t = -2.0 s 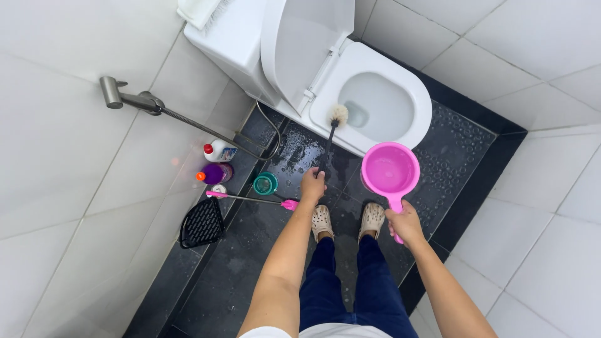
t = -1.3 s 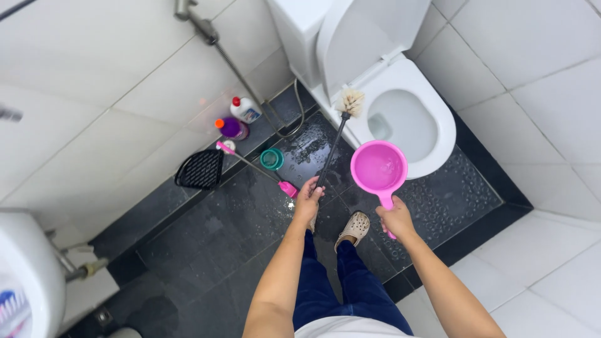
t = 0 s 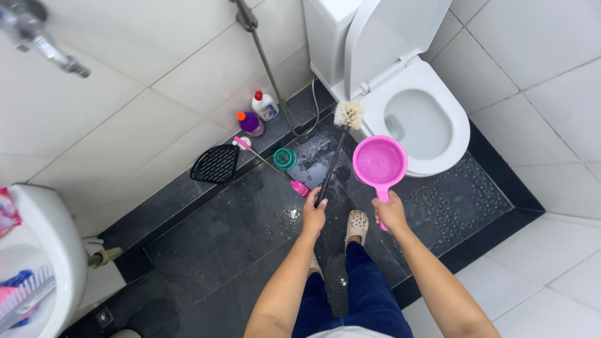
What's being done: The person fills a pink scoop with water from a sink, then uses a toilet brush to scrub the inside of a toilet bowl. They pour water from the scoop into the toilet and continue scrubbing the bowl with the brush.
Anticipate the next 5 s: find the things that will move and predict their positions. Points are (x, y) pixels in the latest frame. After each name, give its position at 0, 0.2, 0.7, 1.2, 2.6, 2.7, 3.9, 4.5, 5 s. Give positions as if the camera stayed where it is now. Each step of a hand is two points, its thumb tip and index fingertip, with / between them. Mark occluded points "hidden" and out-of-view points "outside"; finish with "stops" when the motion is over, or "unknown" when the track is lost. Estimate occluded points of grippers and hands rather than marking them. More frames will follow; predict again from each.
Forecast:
pink plastic water scoop: (380, 163) (384, 137) (378, 104) (373, 102) (365, 91) stops
toilet brush with black handle and white bristles: (336, 155) (341, 141) (347, 136) (346, 135) (342, 186) (341, 185) (350, 190) (350, 184) (353, 185)
left hand: (326, 200)/(322, 188) (335, 185)/(330, 174) (340, 178)/(335, 168) (341, 177)/(337, 168) (319, 241)/(317, 226) (313, 240)/(309, 228) (324, 232)/(325, 214) (331, 235)/(327, 219) (330, 224)/(334, 217)
right hand: (373, 201)/(378, 198) (376, 171)/(380, 167) (372, 133)/(376, 132) (370, 129)/(383, 121) (365, 151)/(360, 148) (365, 151)/(361, 150) (369, 161)/(370, 158) stops

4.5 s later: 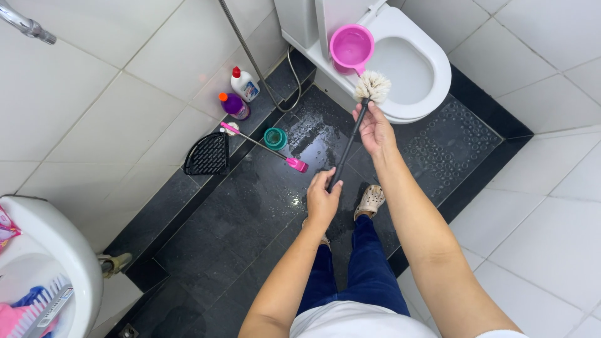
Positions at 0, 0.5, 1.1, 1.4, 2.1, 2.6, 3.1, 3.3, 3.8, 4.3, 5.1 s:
pink plastic water scoop: (352, 48) (352, 48) (352, 48) (352, 48) (352, 48) (360, 42) (422, 51) (439, 49) (460, 24) (461, 36) (440, 69)
toilet brush with black handle and white bristles: (354, 131) (357, 134) (357, 131) (363, 123) (354, 66) (349, 67) (373, 57) (385, 65) (406, 53) (416, 64) (392, 55)
left hand: (343, 183)/(337, 169) (341, 176)/(343, 171) (340, 171)/(337, 166) (346, 156)/(350, 159) (353, 102)/(350, 103) (352, 103)/(347, 105) (366, 90)/(363, 92) (374, 91)/(371, 92) (402, 66)/(399, 69) (406, 75)/(404, 77) (377, 77)/(375, 72)
right hand: (371, 104)/(367, 102) (371, 107)/(367, 106) (373, 108)/(369, 107) (384, 94)/(378, 92) (372, 83)/(379, 82) (370, 70)/(369, 71) (422, 81)/(423, 78) (437, 81)/(443, 76) (453, 56)/(459, 54) (455, 66)/(461, 66) (439, 99)/(444, 97)

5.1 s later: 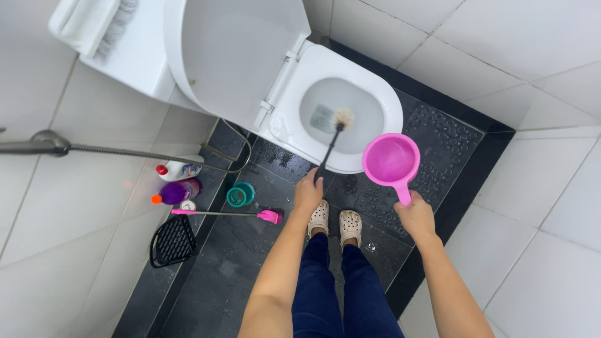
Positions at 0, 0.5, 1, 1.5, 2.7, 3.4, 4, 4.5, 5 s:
pink plastic water scoop: (392, 162) (355, 176) (340, 170) (375, 203) (486, 176) (403, 123) (330, 116) (321, 110) (347, 175)
toilet brush with black handle and white bristles: (332, 145) (309, 183) (279, 176) (312, 190) (423, 146) (340, 104) (281, 114) (275, 154) (286, 186)
left hand: (320, 178)/(317, 169) (291, 223)/(287, 210) (279, 212)/(272, 200) (294, 221)/(291, 208) (406, 179)/(401, 169) (330, 139)/(325, 129) (285, 151)/(280, 142) (278, 188)/(271, 180) (286, 223)/(279, 212)
right hand: (399, 204)/(405, 193) (369, 218)/(374, 205) (351, 211)/(360, 201) (375, 241)/(384, 235) (482, 218)/(485, 211) (404, 166)/(411, 160) (341, 157)/(351, 147) (334, 153)/(343, 140) (360, 217)/(369, 206)

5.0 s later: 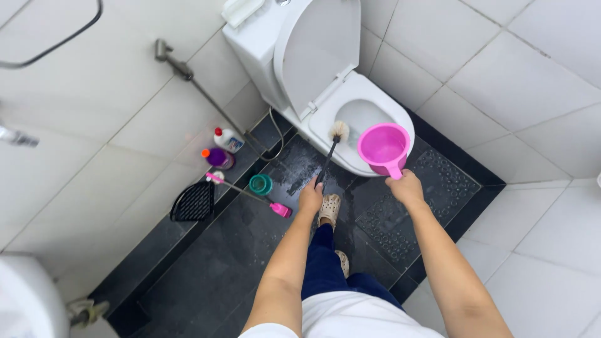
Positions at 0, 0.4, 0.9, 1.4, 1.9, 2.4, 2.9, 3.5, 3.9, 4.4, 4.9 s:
pink plastic water scoop: (384, 149) (378, 209) (311, 244) (247, 266) (209, 278) (191, 255) (197, 239) (200, 224) (195, 222) (202, 224) (243, 224)
toilet brush with black handle and white bristles: (330, 155) (317, 189) (273, 226) (229, 244) (201, 249) (185, 239) (194, 225) (204, 213) (204, 207) (187, 197) (187, 197)
left hand: (321, 184)/(317, 176) (306, 233)/(299, 225) (261, 290)/(255, 278) (209, 295)/(203, 284) (162, 293)/(163, 283) (153, 273)/(152, 267) (166, 240)/(164, 236) (182, 217)/(179, 212) (174, 213)/(167, 207) (187, 220)/(186, 216) (231, 227)/(224, 217)
right hand: (388, 180)/(395, 176) (384, 244)/(391, 242) (332, 276)/(337, 269) (270, 299)/(277, 286) (222, 317)/(233, 304) (209, 288)/(219, 273) (210, 270)/(219, 258) (206, 253)/(215, 245) (201, 251)/(210, 243) (206, 254)/(216, 247) (236, 256)/(244, 253)

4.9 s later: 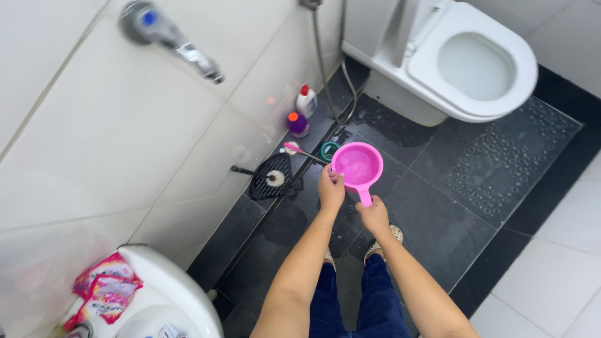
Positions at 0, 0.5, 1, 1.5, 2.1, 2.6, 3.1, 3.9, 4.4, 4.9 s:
pink plastic water scoop: (358, 167) (467, 145) (546, 108) (524, 56) (495, 27) (485, 27) (477, 27) outside outside outside
white toilet seat: (472, 64) (472, 64) (472, 64) (472, 64) (472, 64) (472, 64) (478, 15) outside outside outside
left hand: (342, 174)/(331, 164) (457, 162)/(456, 174) (544, 134)/(544, 140) (529, 82)/(528, 86) (506, 49)/(503, 51) (499, 48)/(497, 50) (494, 49)/(492, 51) (471, 15)/(469, 19) (493, 21)/(490, 25) (529, 6)/(526, 9)
right hand: (358, 204)/(363, 201) (462, 183)/(464, 182) (542, 143)/(542, 140) (529, 89)/(520, 94) (519, 63)/(514, 67) (497, 66)/(496, 68) (524, 56)/(520, 61) outside outside outside

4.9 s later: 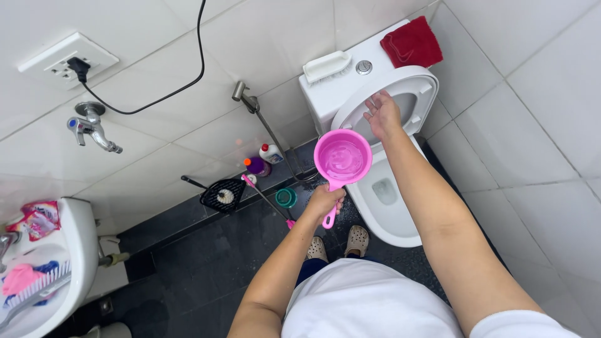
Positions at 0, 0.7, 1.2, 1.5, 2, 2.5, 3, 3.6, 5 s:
pink plastic water scoop: (343, 159) (352, 156) (349, 160) (337, 171) (301, 205) (277, 225) (232, 246) (120, 272) (194, 239)
left hand: (344, 192)/(342, 194) (354, 190)/(352, 191) (352, 193)/(352, 195) (340, 204)/(337, 205) (290, 242)/(292, 244) (259, 262)/(264, 263) (209, 290)/(223, 287) (113, 312)/(135, 310) (157, 238)/(163, 236)
right hand: (377, 96)/(381, 90) (384, 100)/(383, 97) (394, 139)/(392, 135) (359, 180)/(351, 185) (301, 220)/(295, 220) (280, 237)/(273, 237) (241, 257)/(235, 260) (132, 286)/(131, 291) (181, 259)/(185, 263)

